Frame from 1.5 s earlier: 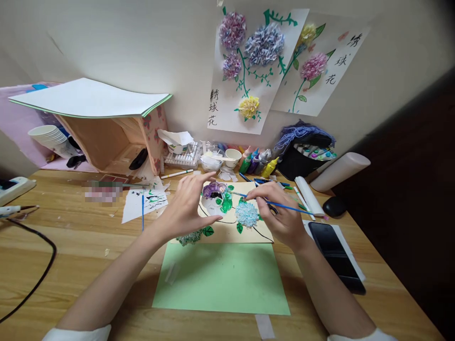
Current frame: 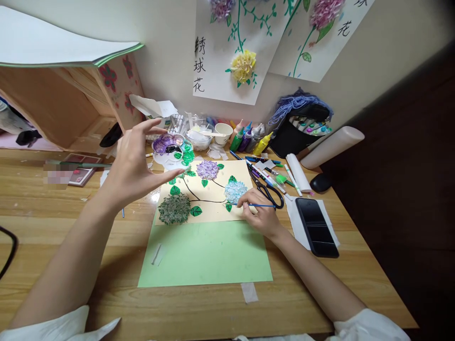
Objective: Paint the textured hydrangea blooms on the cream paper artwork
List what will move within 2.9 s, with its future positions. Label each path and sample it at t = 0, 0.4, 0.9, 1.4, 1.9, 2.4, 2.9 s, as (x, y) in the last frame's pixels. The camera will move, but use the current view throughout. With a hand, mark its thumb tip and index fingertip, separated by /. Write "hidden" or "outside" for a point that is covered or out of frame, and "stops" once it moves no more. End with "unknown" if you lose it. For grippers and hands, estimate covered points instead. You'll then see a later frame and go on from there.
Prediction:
small white paint palette with purple and green paint: (173, 152) (173, 153) (175, 153) (200, 174) (214, 191) (214, 191) (205, 178)
thin blue paintbrush: (255, 206) (254, 206) (254, 205) (270, 197) (264, 199) (265, 197) (284, 208)
left hand: (184, 174)/(165, 119) (185, 175)/(166, 120) (185, 174)/(167, 121) (203, 189)/(199, 147) (217, 206)/(219, 169) (217, 206)/(221, 168) (207, 193)/(207, 154)
right hand: (245, 205)/(240, 211) (244, 205)/(240, 212) (244, 204)/(241, 212) (263, 196)/(253, 195) (254, 196)/(244, 195) (256, 194)/(246, 194) (278, 205)/(272, 208)

